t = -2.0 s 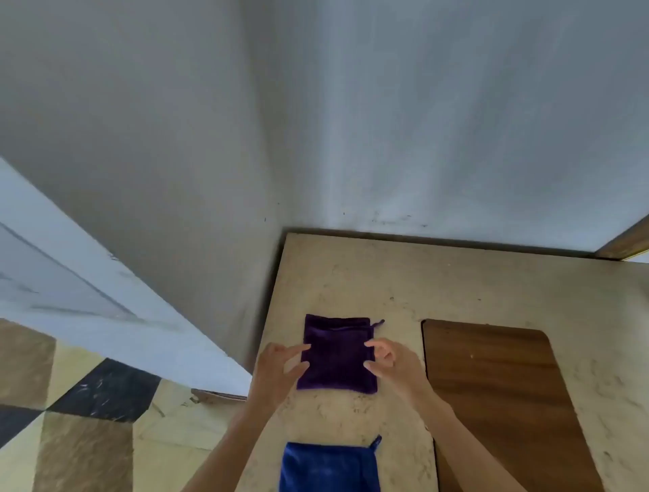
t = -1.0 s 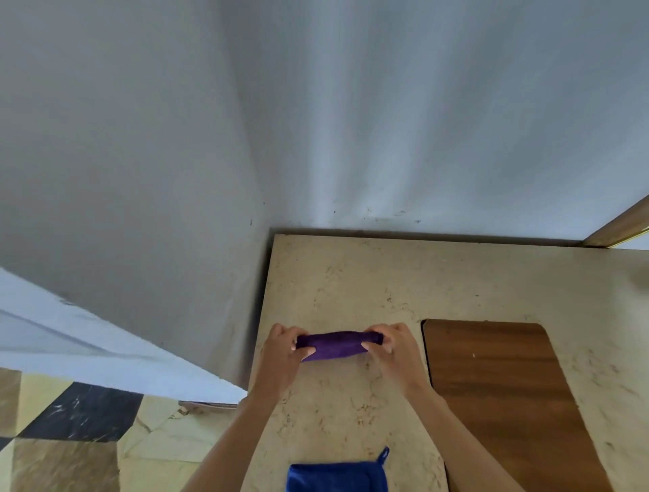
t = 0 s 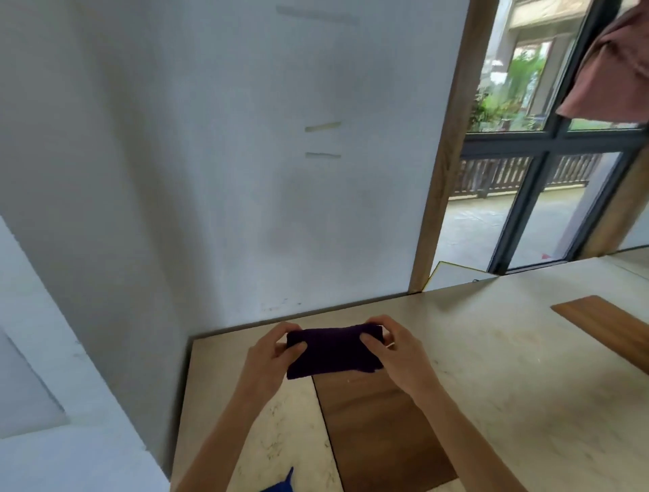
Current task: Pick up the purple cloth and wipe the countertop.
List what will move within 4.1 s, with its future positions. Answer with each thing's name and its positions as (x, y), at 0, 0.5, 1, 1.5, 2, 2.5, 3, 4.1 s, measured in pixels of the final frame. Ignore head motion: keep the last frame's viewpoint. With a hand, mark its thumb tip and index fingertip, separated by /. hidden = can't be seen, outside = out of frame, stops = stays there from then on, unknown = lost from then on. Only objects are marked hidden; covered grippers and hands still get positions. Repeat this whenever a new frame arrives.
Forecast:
purple cloth: (334, 351) (583, 392) outside (600, 377) (586, 397) (587, 401) (552, 360) (557, 355)
left hand: (302, 344)/(306, 337) (545, 378)/(546, 368) (619, 382)/(627, 379) (576, 376)/(575, 363) (578, 415)/(576, 409) (491, 385)/(473, 377) (484, 386)/(466, 371) (484, 388)/(466, 370)
right hand: (362, 335)/(361, 325) (625, 385)/(621, 376) outside (620, 378)/(607, 364) (612, 403)/(599, 393) (567, 406)/(550, 386) (533, 360)/(524, 346) (538, 359)/(527, 343)

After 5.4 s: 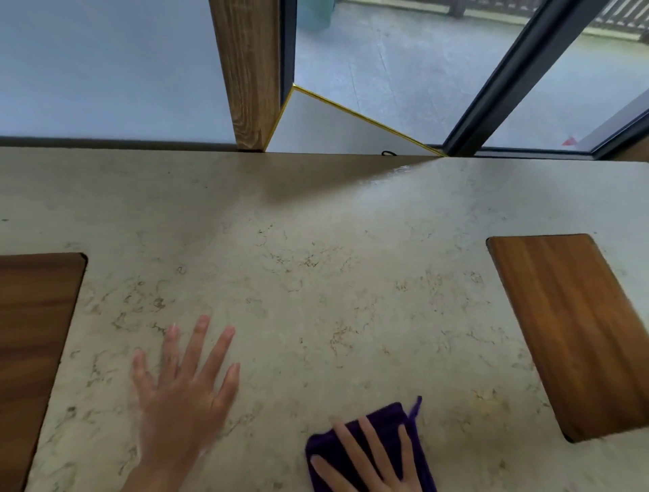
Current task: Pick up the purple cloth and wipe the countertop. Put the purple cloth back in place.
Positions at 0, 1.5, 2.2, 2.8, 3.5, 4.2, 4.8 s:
purple cloth: (369, 460) (412, 428) (410, 422) (445, 392) hidden hidden hidden
left hand: (230, 371)/(223, 330) (286, 386)/(277, 349) (376, 439)/(374, 400) (394, 379)/(388, 362) unknown
right hand: outside/(314, 448) (438, 409)/(427, 388) (440, 445)/(429, 402) (484, 387)/(485, 371) unknown

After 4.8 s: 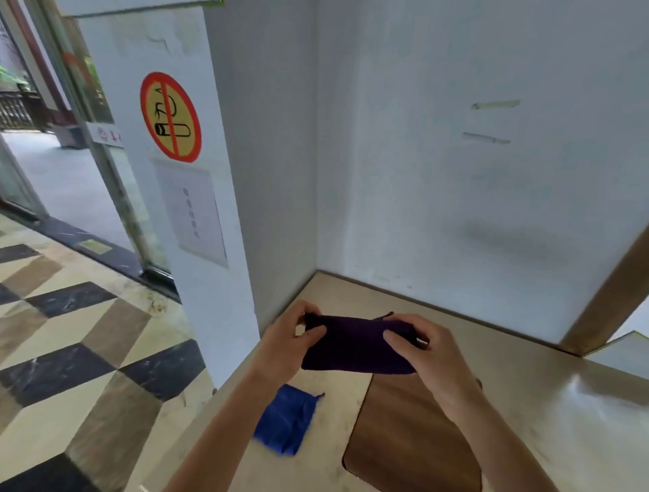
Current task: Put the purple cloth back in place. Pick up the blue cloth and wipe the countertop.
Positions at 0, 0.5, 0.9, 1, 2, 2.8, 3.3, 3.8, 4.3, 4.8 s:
purple cloth: (359, 344) (328, 334) (327, 335) (325, 341) stops
blue cloth: (285, 419) (285, 419) (285, 419) (285, 419) (285, 419) (281, 412) (309, 291) (306, 184) (354, 234) outside
left hand: (322, 327)/(324, 321) (306, 322)/(311, 313) (306, 331)/(311, 323) (301, 339)/(301, 336) (251, 421)/(266, 397) (263, 391)/(267, 392) (286, 276)/(291, 273) (275, 162)/(274, 159) (319, 203)/(317, 195) (578, 414)/(623, 402)
right hand: (386, 334)/(381, 323) (341, 331)/(342, 315) (334, 340)/(341, 323) (332, 351)/(339, 337) (280, 419)/(293, 407) (298, 416)/(300, 413) (329, 285)/(326, 279) (334, 174)/(329, 165) (386, 231)/(382, 214) outside

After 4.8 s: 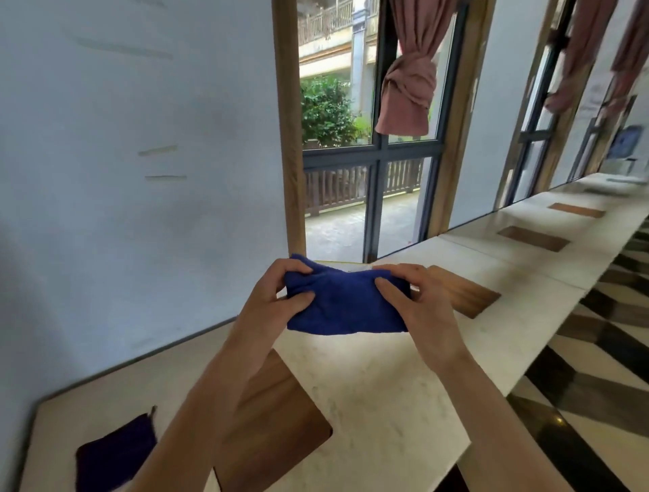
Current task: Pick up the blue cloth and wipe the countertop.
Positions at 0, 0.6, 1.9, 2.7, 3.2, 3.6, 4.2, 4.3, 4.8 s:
blue cloth: (347, 300) (413, 331) (398, 369) (329, 321) (360, 285) (409, 370) (336, 296) (338, 301) (431, 375)
left hand: (307, 292)/(313, 273) (404, 324)/(403, 300) (359, 349)/(350, 352) (338, 369)/(329, 356) (339, 367)/(326, 360) (342, 363)/(329, 356) (341, 368)/(329, 358) (343, 365)/(330, 356) (343, 361)/(331, 353)
right hand: (378, 280)/(372, 267) (450, 306)/(445, 290) (390, 351)/(379, 344) (325, 313)/(316, 309) (349, 283)/(345, 278) (396, 360)/(383, 347) (328, 293)/(322, 289) (332, 300)/(324, 295) (416, 366)/(401, 354)

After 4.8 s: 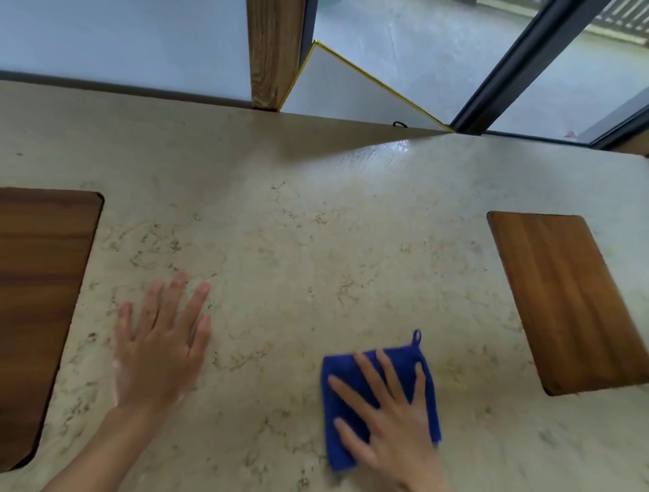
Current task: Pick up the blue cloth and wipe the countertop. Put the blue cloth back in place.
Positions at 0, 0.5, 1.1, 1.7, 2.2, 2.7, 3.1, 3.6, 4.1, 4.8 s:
blue cloth: (380, 406) (384, 190) (364, 351) (365, 353) (362, 340) (379, 330) outside hidden hidden hidden
left hand: (202, 320)/(199, 283) (200, 321)/(198, 283) (202, 321)/(201, 284) (332, 362)/(333, 320) (329, 340)/(328, 333) (342, 320)/(354, 311) outside unknown
right hand: (340, 425)/(335, 377) (353, 186)/(353, 165) (321, 362)/(322, 322) (387, 369)/(392, 333) (386, 341)/(385, 334) (419, 321)/(420, 324) outside unknown

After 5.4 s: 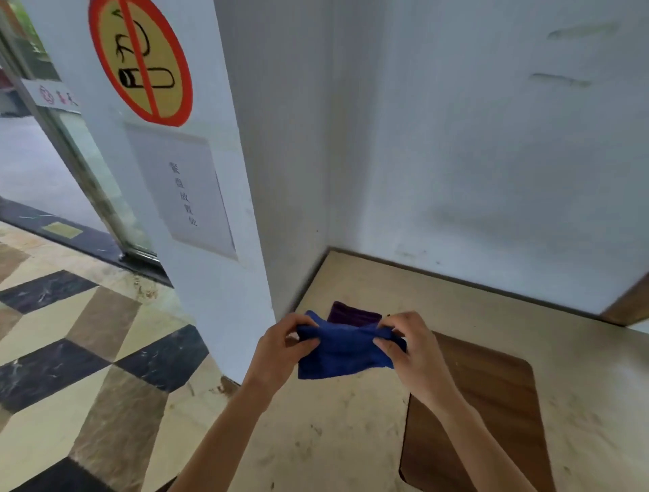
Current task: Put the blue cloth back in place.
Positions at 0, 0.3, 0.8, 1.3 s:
blue cloth: (347, 348) (325, 361) (336, 378) (323, 407)
left hand: (312, 342)/(318, 331) (301, 360)/(310, 344) (308, 378)/(303, 366) (289, 395)/(287, 388)
right hand: (377, 338)/(375, 333) (352, 365)/(351, 361) (346, 397)/(360, 413) (337, 434)/(353, 445)

